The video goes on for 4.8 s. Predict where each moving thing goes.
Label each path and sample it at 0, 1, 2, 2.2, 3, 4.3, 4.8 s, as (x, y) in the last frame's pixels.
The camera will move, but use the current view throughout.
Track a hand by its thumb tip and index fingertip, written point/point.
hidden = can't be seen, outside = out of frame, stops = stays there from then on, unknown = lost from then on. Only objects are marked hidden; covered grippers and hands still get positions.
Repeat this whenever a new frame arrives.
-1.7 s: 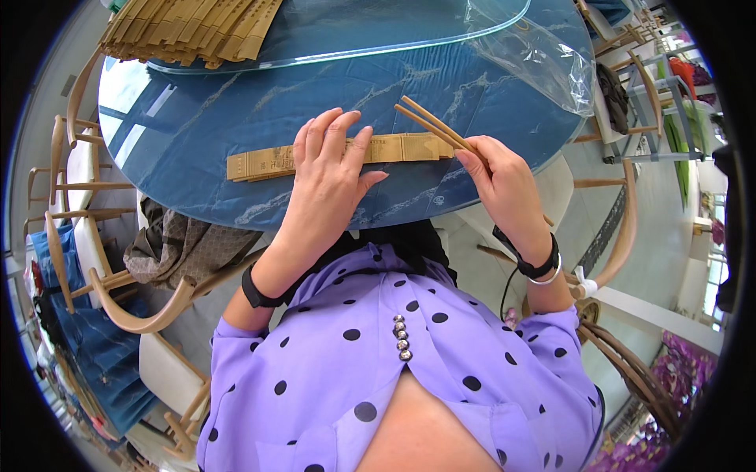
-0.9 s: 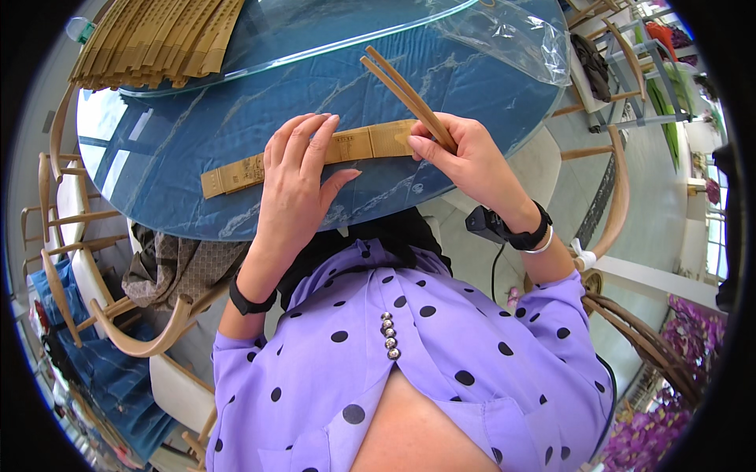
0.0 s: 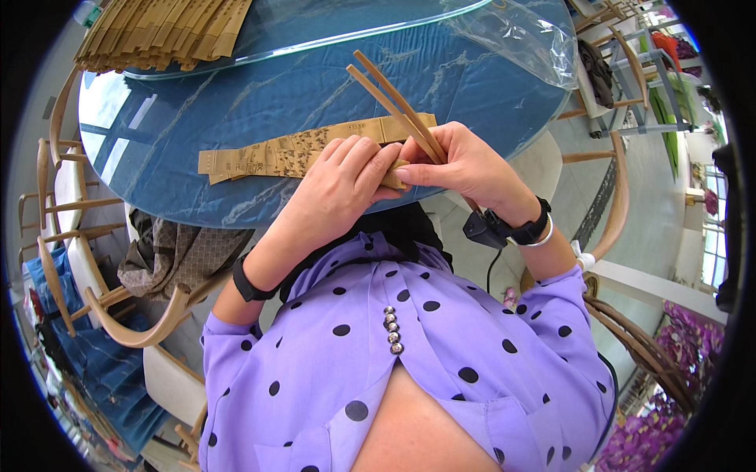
pair of wooden chopsticks: (419, 132) (412, 133) (496, 156) (492, 159) (447, 163) (428, 171) (431, 170)
gold paper chopstick sleeve: (301, 159) (292, 159) (285, 162) (284, 162) (262, 141) (269, 131) (269, 127)
left hand: (393, 196)/(397, 146) (391, 187)/(389, 152) (382, 171)/(366, 141) (381, 170)/(368, 140) (327, 146)/(348, 167) (298, 132)/(339, 123) (353, 147)/(368, 168)
right hand: (400, 177)/(396, 175) (400, 174)/(401, 172) (464, 166)/(486, 141) (457, 171)/(476, 146) (416, 172)/(433, 146) (404, 180)/(416, 149) (405, 176)/(417, 146)

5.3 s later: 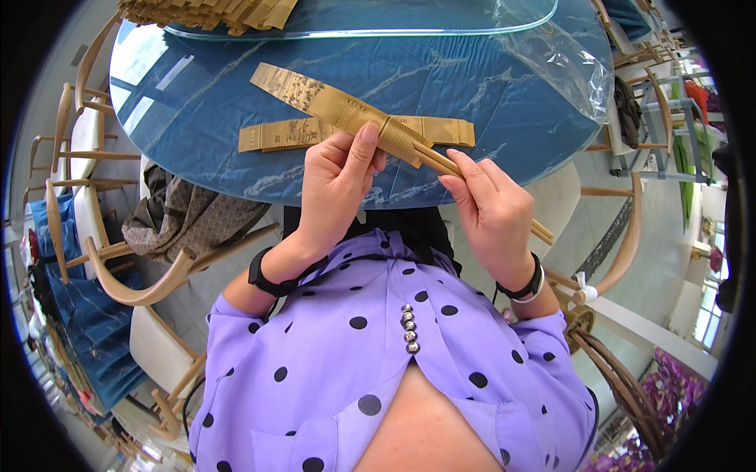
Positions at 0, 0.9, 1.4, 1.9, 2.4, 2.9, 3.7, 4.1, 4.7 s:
pair of wooden chopsticks: (463, 176) (416, 170) (411, 169) (405, 168) (407, 171) (401, 169) (403, 166) stops
gold paper chopstick sleeve: (335, 107) (272, 114) (274, 109) (271, 107) (278, 109) (280, 113) (294, 113) (299, 113) (303, 114)
left hand: (367, 125)/(394, 137) (302, 124)/(330, 147) (312, 124)/(344, 150) (320, 124)/(349, 153) (319, 125)/(343, 148) (314, 123)/(359, 127) (332, 131)/(352, 143) (334, 134)/(346, 155) (319, 127)/(335, 150)
right hand: (439, 179)/(454, 151) (459, 210)/(463, 175) unknown

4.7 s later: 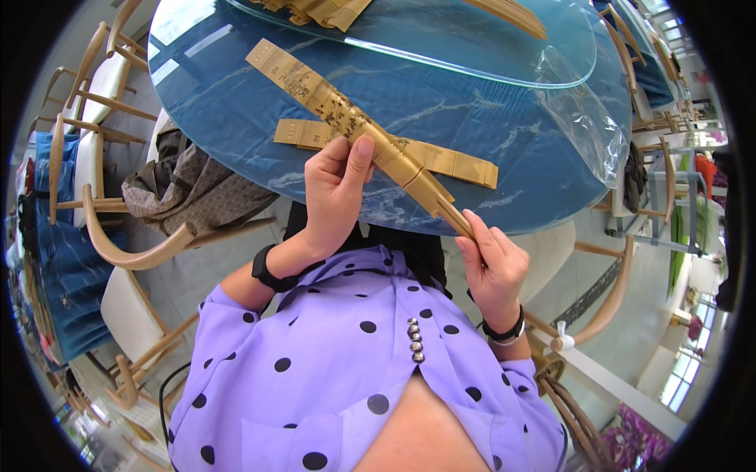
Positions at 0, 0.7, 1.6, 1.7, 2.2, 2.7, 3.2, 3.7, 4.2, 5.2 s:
pair of wooden chopsticks: (433, 194) (437, 200) (432, 201) (430, 205) (415, 188) (418, 192) (416, 179) (415, 175) stops
gold paper chopstick sleeve: (352, 122) (369, 135) (373, 143) (371, 148) (347, 133) (355, 138) (364, 131) (371, 130) (363, 134) (374, 141)
left hand: (366, 139)/(372, 163) (369, 142)/(369, 168) (358, 133)/(373, 154) (352, 127)/(369, 150) (328, 116)/(349, 138) (335, 126)/(357, 145) (341, 121)/(361, 128) (358, 126)/(378, 148) (328, 100)/(360, 94) (361, 124)/(378, 142)
right hand: (455, 237)/(470, 210) (457, 237)/(470, 219) (448, 237)/(466, 218) (445, 239)/(462, 216) (462, 245)/(473, 234) stops

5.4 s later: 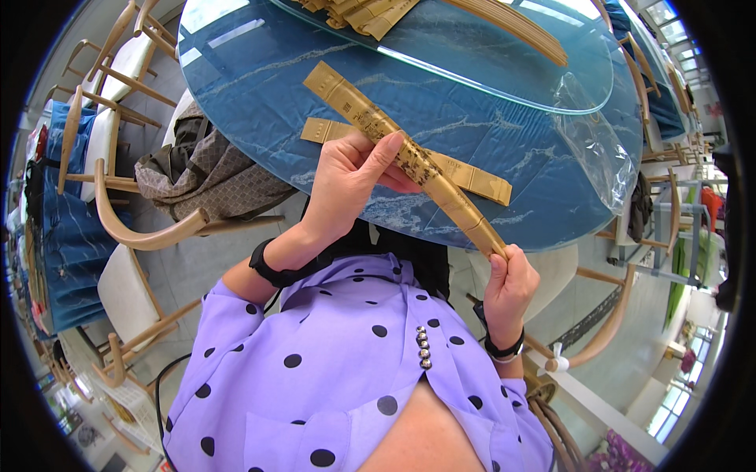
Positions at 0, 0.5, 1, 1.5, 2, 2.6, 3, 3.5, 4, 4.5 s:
pair of wooden chopsticks: (435, 185) (413, 169) (400, 159) (396, 165) (392, 158) (392, 159) (397, 163) hidden hidden hidden
gold paper chopstick sleeve: (408, 153) (393, 146) (386, 137) (386, 139) (387, 140) (388, 147) (395, 153) (393, 154) (384, 77) outside
left hand: (396, 137)/(410, 153) (374, 120)/(391, 134) (362, 100)/(392, 101) (378, 99)/(401, 104) (386, 111)/(409, 120) (386, 114)/(409, 123) (391, 117)/(411, 127) (390, 119)/(409, 130) (390, 91)/(405, 82) outside
right hand: (489, 249)/(496, 256) (483, 251)/(489, 257) (454, 250)/(453, 257) (434, 271)/(438, 258) (429, 277)/(429, 262) (421, 271)/(428, 260) (421, 261)/(438, 256) (416, 259)/(417, 233) (426, 244)/(436, 207) (530, 98)/(540, 72)

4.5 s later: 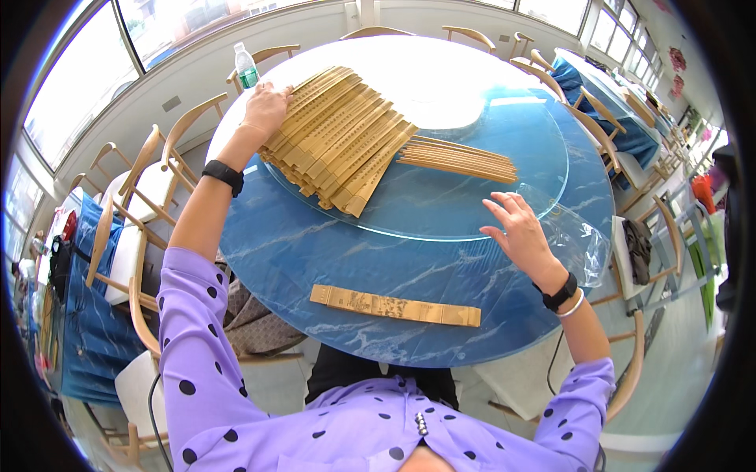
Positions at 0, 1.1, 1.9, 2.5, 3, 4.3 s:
pair of wooden chopsticks: hidden (454, 188) (482, 328) (480, 303) (469, 309) (464, 299)
gold paper chopstick sleeve: (396, 308) (396, 308) (396, 308) (403, 309) (389, 325) (391, 303)
left hand: (291, 97)/(290, 85) (372, 327)/(376, 295) (416, 317)/(415, 282) (415, 324)/(422, 301) (439, 352)/(453, 314) (441, 336)/(452, 311)
right hand: (486, 230)/(490, 203) (488, 204)/(492, 197) (483, 337)/(492, 332) (472, 322)/(467, 319) (459, 337)/(453, 339) (451, 326)/(456, 326)

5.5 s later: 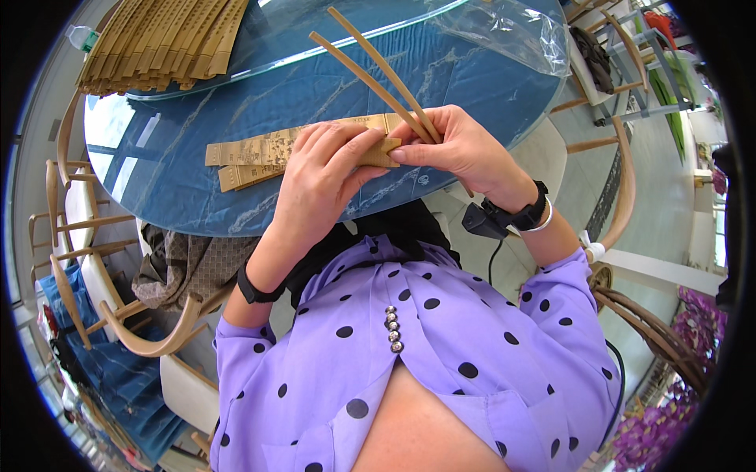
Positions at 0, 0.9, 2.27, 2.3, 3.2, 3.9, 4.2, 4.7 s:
pair of wooden chopsticks: (402, 106) (391, 109) (480, 153) (480, 154) (410, 117) (383, 136) (378, 145) (374, 142)
gold paper chopstick sleeve: (300, 147) (297, 145) (286, 147) (286, 147) (311, 148) (302, 189) (301, 196) (293, 201)
left hand: (379, 170)/(377, 132) (376, 168)/(384, 135) (365, 156)/(360, 123) (365, 157)/(361, 123) (393, 168)/(398, 128) (374, 204)/(370, 144) (374, 216)/(370, 154) (365, 208)/(372, 160)
right hand: (397, 154)/(382, 143) (387, 153)/(380, 144) (473, 163)/(485, 141) (473, 164)/(484, 141) (409, 153)/(398, 150) (397, 181)/(390, 186) (395, 200)/(391, 197) (387, 195)/(385, 190)

